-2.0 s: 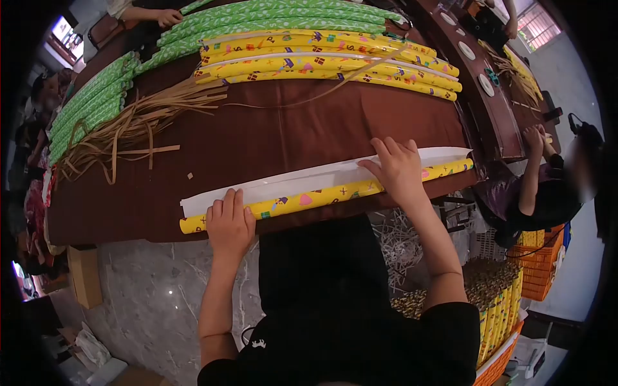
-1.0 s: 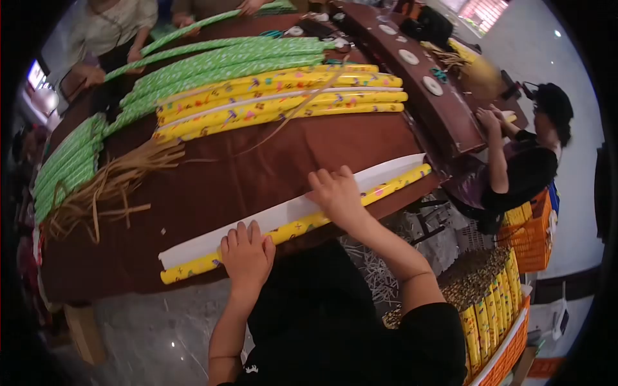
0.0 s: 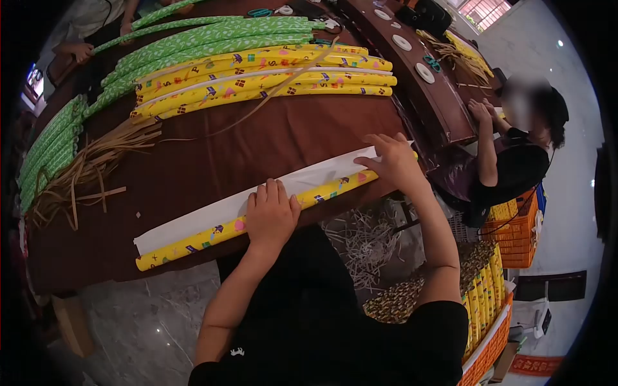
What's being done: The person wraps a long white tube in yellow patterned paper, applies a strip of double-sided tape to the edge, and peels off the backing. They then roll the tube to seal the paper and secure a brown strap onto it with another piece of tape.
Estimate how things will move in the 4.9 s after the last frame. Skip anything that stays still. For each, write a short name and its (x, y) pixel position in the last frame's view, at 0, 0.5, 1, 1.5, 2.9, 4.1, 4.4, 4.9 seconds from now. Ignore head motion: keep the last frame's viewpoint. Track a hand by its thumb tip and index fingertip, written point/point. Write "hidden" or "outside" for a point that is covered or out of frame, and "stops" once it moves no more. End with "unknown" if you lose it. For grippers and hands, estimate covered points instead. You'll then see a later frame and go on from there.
yellow patterned paper-wrapped tube: (295, 200) (303, 196) (305, 195) (301, 195) (304, 197) (307, 196) (307, 195) (298, 197)
left hand: (291, 198)/(277, 182) (289, 197)/(278, 183) (291, 198)/(277, 183) (300, 197)/(284, 182) (361, 175)/(351, 162) stops
right hand: (359, 164)/(366, 142) (354, 155)/(368, 141) (353, 156)/(367, 144) (351, 156)/(367, 146) (388, 163)/(402, 152) (386, 144)/(398, 139) (384, 144)/(395, 138) (381, 146)/(396, 143)

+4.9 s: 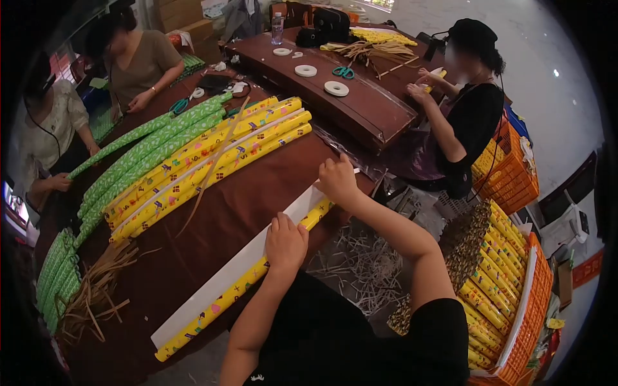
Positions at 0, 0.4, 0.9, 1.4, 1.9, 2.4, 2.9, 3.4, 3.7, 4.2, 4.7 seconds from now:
yellow patterned paper-wrapped tube: (259, 264) (237, 281) (228, 274) (219, 284) (242, 269) (236, 273) (237, 274) (240, 264) (239, 266) (243, 265) (245, 262)
white double-sided tape roll: (355, 171) (336, 189) (326, 191) (329, 191) hidden hidden hidden hidden hidden (331, 165) (333, 162)
left hand: (300, 226)/(286, 217) (277, 249)/(263, 236) (288, 226)/(278, 226) (293, 218)/(292, 209) (293, 219)/(289, 212) (292, 219)/(288, 211) (295, 220)/(288, 211) (301, 195)/(297, 190) (308, 193)/(304, 187) (312, 188)/(310, 184) (313, 186)/(311, 184)
right hand: (316, 185)/(327, 175) (304, 199)/(310, 196) (300, 205)/(303, 199) (299, 204)/(302, 196) (324, 196)/(331, 183) (324, 191)/(335, 182) (318, 182)/(324, 178) (321, 183)/(323, 181) (321, 183)/(328, 179) (324, 185)/(323, 170) (332, 179)/(324, 170)

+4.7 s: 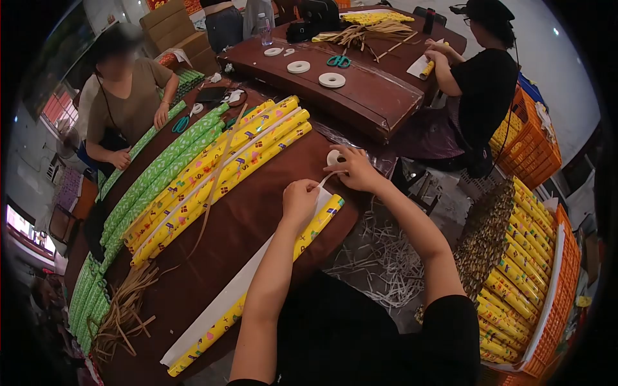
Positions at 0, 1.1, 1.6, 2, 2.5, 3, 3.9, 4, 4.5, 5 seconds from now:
yellow patterned paper-wrapped tube: (257, 272) (253, 285) (259, 287) (250, 294) (255, 290) (252, 289) (259, 291) (254, 294) (250, 290) (231, 308)
white double-sided tape roll: (337, 159) (340, 159) (337, 162) (335, 154) (325, 152) (336, 155) stops
left hand: (318, 188)/(316, 185) (320, 185)/(317, 186) (320, 185)/(319, 189) (316, 190)/(316, 193) (318, 187)/(318, 189) (321, 186)/(315, 182) (258, 296)/(247, 279) (245, 298)/(233, 283) (241, 319)/(223, 310) (240, 320)/(224, 311)
right hand: (337, 177)/(327, 169) (327, 185)/(327, 183) (325, 178)/(323, 176) (328, 171)/(312, 168) (325, 159)/(310, 150) (319, 179)/(319, 169) (309, 257)/(308, 240) (310, 255)/(306, 239) (331, 225)/(323, 210) (225, 291)/(213, 285)

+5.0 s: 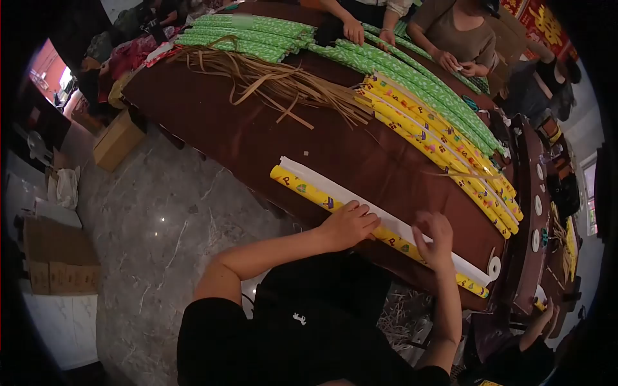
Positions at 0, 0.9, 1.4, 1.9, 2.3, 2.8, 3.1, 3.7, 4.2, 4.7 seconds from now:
yellow patterned paper-wrapped tube: (384, 230) (368, 226) (362, 222) (385, 235) (389, 240) (388, 239) (389, 240) stops
left hand: (372, 240)/(378, 223) (321, 200)/(322, 188) (308, 201)/(310, 185) (275, 168)/(258, 145) (279, 163)/(259, 137) (274, 165)/(252, 138) (275, 165)/(250, 139) (276, 161)/(257, 130) (277, 158)/(268, 134) (278, 160)/(275, 138)
right hand: (414, 227)/(420, 215) (301, 172)/(305, 173) (288, 165)/(293, 166) (287, 165)/(289, 158) (285, 166)/(287, 162) (286, 164)/(290, 162) (286, 164)/(289, 163) (288, 152)/(292, 152) stops

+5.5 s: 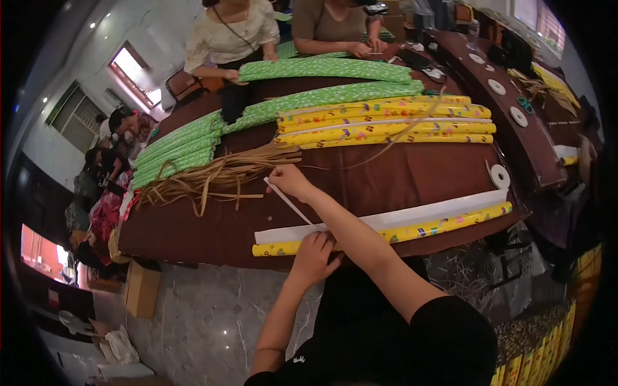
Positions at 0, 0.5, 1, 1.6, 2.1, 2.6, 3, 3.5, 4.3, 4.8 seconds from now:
yellow patterned paper-wrapped tube: (389, 233) (406, 228) (405, 229) (393, 234) (387, 237) (388, 236) (395, 233) (393, 233) (378, 240) (361, 239)
white tape backing strip: (290, 203) (482, 125) (584, 246) hidden hidden hidden hidden hidden hidden hidden
brown strap: (401, 133) (401, 133) (401, 133) (401, 133) (401, 133) (401, 133) (401, 133) (401, 133) (394, 139) (393, 145)
left hand: (336, 254)/(335, 239) (339, 250)/(339, 236) (328, 252)/(329, 238) (318, 258)/(315, 244) (320, 258)/(315, 244) (320, 260)/(316, 245) (318, 258)/(315, 245) (317, 257)/(313, 243) (321, 261)/(317, 244) (336, 256)/(327, 225)
right hand: (267, 180)/(269, 186) (572, 127)/(569, 133) unknown

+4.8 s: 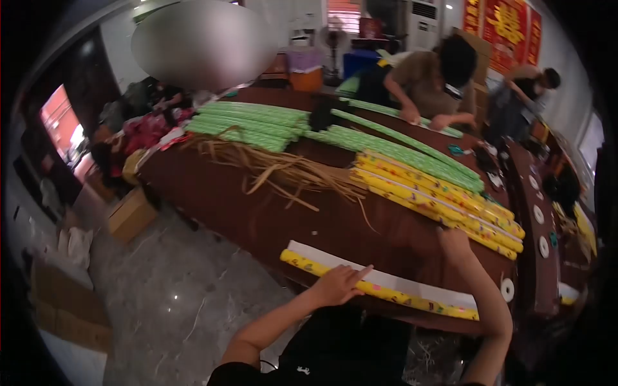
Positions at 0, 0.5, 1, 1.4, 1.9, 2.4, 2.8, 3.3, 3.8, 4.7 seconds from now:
brown strap: (439, 226) (374, 316) (365, 304) (370, 270) (378, 279) (366, 281) (367, 282) (370, 286) stops
left hand: (360, 293)/(370, 265) (361, 290)/(377, 282) (360, 293)/(375, 281) (359, 291)/(370, 278) (349, 271)/(343, 251) (309, 263)/(308, 255) (288, 248)/(287, 245) (287, 243)/(287, 240) (287, 245)/(284, 237) (286, 245)/(282, 235)
right hand: (441, 237)/(441, 236) (378, 322)/(371, 332) (374, 240)/(381, 250) (362, 229)/(359, 235) (357, 236)/(357, 245) (328, 266)/(327, 267) (327, 263)/(323, 258) (328, 261)/(326, 258) stops

